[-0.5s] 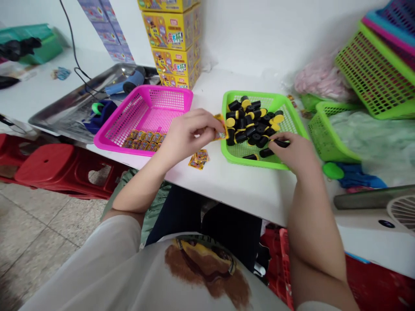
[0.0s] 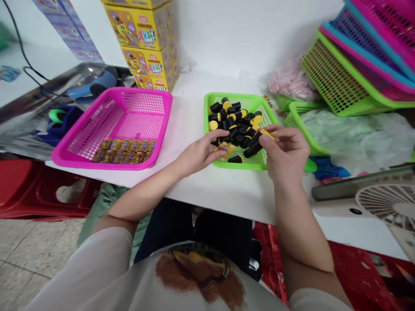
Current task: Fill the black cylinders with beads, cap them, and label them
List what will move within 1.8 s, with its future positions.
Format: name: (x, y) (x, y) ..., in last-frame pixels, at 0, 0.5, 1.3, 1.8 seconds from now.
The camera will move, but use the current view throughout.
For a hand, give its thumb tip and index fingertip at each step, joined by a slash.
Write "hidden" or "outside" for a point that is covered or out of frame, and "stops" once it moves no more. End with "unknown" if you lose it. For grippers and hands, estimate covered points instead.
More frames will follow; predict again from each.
black cylinder with yellow cap: (255, 145) (242, 151) (230, 158) (229, 155)
yellow printed label sleeve: (224, 150) (223, 157) (218, 159) (220, 156)
left hand: (226, 157)/(226, 134) (227, 164)/(231, 136) (225, 170)/(222, 139) (227, 167)/(229, 143)
right hand: (259, 138)/(270, 138) (251, 147)/(259, 156) (223, 172)/(241, 172) (222, 162)/(231, 148)

